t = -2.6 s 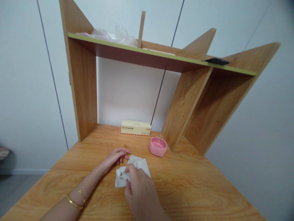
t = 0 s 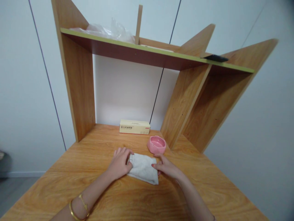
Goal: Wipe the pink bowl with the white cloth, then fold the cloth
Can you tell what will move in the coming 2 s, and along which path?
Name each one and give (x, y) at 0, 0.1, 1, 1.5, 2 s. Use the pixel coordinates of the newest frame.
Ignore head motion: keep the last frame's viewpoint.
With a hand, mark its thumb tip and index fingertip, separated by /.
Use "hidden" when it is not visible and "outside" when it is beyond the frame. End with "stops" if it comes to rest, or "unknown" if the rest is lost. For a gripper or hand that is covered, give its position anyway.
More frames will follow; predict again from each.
white cloth: (143, 168) (142, 168) (142, 169) (158, 166) (169, 163)
left hand: (129, 163)/(133, 157) (131, 159)/(130, 159) (132, 162)/(131, 163) (129, 161)/(128, 159) (128, 160)/(129, 160)
right hand: (151, 165)/(153, 158) (149, 166)/(153, 157) (153, 167)/(157, 159) (168, 163)/(171, 156) (146, 149)/(147, 147)

